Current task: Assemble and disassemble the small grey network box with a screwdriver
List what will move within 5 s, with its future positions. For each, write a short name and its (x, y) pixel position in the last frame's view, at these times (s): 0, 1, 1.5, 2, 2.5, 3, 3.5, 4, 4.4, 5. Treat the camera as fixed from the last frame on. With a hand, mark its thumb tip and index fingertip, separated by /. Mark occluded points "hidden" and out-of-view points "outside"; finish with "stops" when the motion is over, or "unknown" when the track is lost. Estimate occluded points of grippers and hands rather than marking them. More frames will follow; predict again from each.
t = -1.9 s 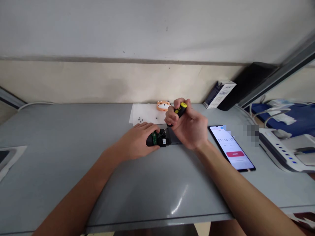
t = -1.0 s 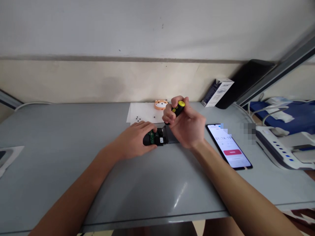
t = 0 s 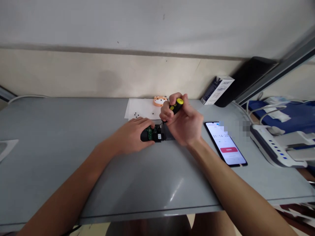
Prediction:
black and yellow screwdriver: (172, 111) (171, 112) (172, 110) (179, 106) (184, 104) (183, 108) (185, 112) (178, 117) (172, 118) (177, 121)
green circuit board: (154, 134) (153, 133) (153, 133) (153, 133) (153, 133) (151, 130) (157, 142) (159, 155) stops
flat grey base plate: (147, 136) (146, 135) (146, 135) (146, 134) (146, 134) (145, 132) (150, 140) (145, 132) (140, 131) (140, 131)
left hand: (152, 141)/(154, 130) (155, 141)/(158, 128) (155, 141)/(157, 129) (151, 126)/(152, 129) (150, 111)/(149, 113) (154, 138)/(156, 122) (161, 149)/(167, 133) (148, 130)/(147, 129) (131, 128)/(129, 131) (129, 123)/(128, 127)
right hand: (183, 89)/(175, 106) (182, 88)/(173, 107) (186, 85)/(175, 105) (197, 79)/(189, 97) (210, 75)/(194, 93) (174, 103)/(175, 110) (178, 117)/(176, 117) (171, 126)/(170, 122) (167, 118)/(166, 120) (171, 120)/(168, 121)

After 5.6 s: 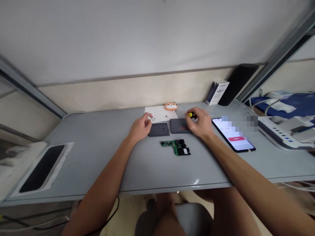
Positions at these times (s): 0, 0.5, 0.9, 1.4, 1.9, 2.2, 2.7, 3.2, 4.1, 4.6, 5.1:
black and yellow screwdriver: (193, 116) (193, 116) (188, 118) (189, 118) (190, 117) (190, 117) (191, 117) (190, 118) (176, 131) (171, 130) (173, 129)
green circuit board: (178, 147) (178, 147) (178, 147) (178, 147) (178, 147) (178, 147) (178, 147) (178, 147) (163, 129) stops
left hand: (149, 122)/(153, 120) (150, 121)/(154, 121) (150, 124)/(153, 125) (149, 126)/(151, 128) (146, 123)/(150, 122) (147, 123)/(147, 126) (150, 121)/(145, 130) (149, 121)/(144, 130) (145, 127)/(147, 126) (146, 131)/(148, 130) (144, 129)/(146, 130)
right hand: (187, 116)/(186, 118) (187, 116)/(186, 117) (183, 118)/(181, 120) (184, 118)/(182, 120) (185, 117)/(183, 118) (185, 118)/(183, 119) (185, 118)/(183, 119) (183, 118)/(182, 120) (169, 137)/(168, 132) (164, 134)/(163, 130) (166, 131)/(162, 126)

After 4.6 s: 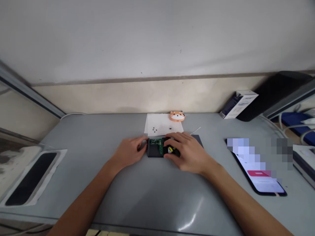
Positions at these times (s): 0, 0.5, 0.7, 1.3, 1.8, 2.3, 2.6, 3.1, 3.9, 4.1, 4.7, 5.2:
black and yellow screwdriver: (174, 149) (177, 149) (197, 144) (192, 134) (194, 129) (189, 129) (192, 129) (194, 129) (194, 139) (193, 140) stops
green circuit board: (161, 146) (163, 148) (167, 149) (168, 148) (166, 150) (166, 151) (165, 151) (165, 151) stops
flat grey base plate: (157, 148) (159, 150) (163, 150) (162, 151) (160, 151) (160, 153) stops
left hand: (145, 144)/(148, 142) (143, 142)/(146, 142) (145, 140)/(148, 137) (165, 156)/(168, 142) (164, 156)/(168, 142) (164, 156)/(168, 142) (163, 156)/(167, 141) (164, 156)/(168, 144) (164, 152)/(166, 144) (164, 150)/(165, 146) (162, 145)/(164, 147) (162, 145)/(163, 148)
right hand: (166, 154)/(164, 148) (168, 151)/(164, 144) (188, 141)/(181, 142) (198, 123)/(191, 132) (199, 121)/(193, 128) (194, 122)/(189, 128) (200, 122)/(192, 128) (202, 122)/(194, 127) (207, 123)/(197, 135) (208, 124)/(197, 136) (205, 125)/(195, 137) (204, 125)/(195, 137)

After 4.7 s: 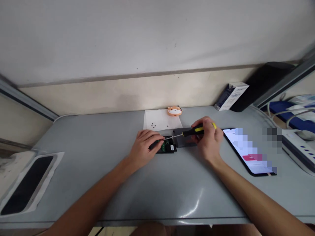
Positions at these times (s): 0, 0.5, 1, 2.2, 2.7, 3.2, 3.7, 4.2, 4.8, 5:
black and yellow screwdriver: (190, 132) (191, 132) (189, 134) (184, 139) (189, 134) (190, 133) (191, 132) (189, 133) (187, 133) (183, 132)
left hand: (162, 140)/(164, 141) (162, 140)/(163, 142) (163, 141)/(162, 144) (157, 140)/(162, 143) (163, 144)/(163, 144) (162, 141)/(161, 143) (165, 150)/(168, 137) stops
right hand: (202, 115)/(194, 128) (201, 116)/(194, 128) (199, 117)/(192, 130) (187, 128)/(183, 138) (199, 116)/(191, 129) (201, 116)/(194, 128) (196, 118)/(191, 130) (193, 120)/(189, 132) (188, 122)/(187, 133) (179, 122)/(184, 132)

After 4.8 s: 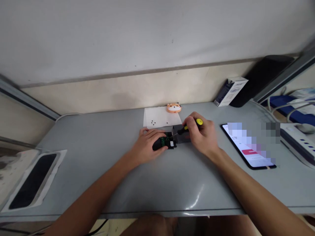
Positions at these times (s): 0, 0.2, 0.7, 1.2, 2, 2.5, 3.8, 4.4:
black and yellow screwdriver: (186, 128) (181, 127) (177, 121) (176, 121) (176, 122) (177, 120) stops
right hand: (186, 117)/(186, 128) (177, 118)/(182, 127) (172, 109)/(171, 118) (180, 107)/(175, 116) (184, 104)/(183, 117) (187, 102)/(181, 116) (189, 97)/(176, 107) (188, 98)/(177, 110)

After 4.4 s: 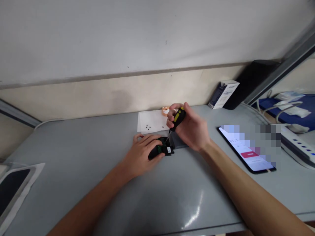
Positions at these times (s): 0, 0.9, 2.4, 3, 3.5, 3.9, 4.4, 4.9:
right hand: (186, 99)/(174, 113) (178, 104)/(182, 116) (182, 105)/(183, 116) (177, 106)/(184, 115) (185, 105)/(183, 115) (186, 100)/(176, 108) (187, 99)/(179, 111) (187, 98)/(178, 108)

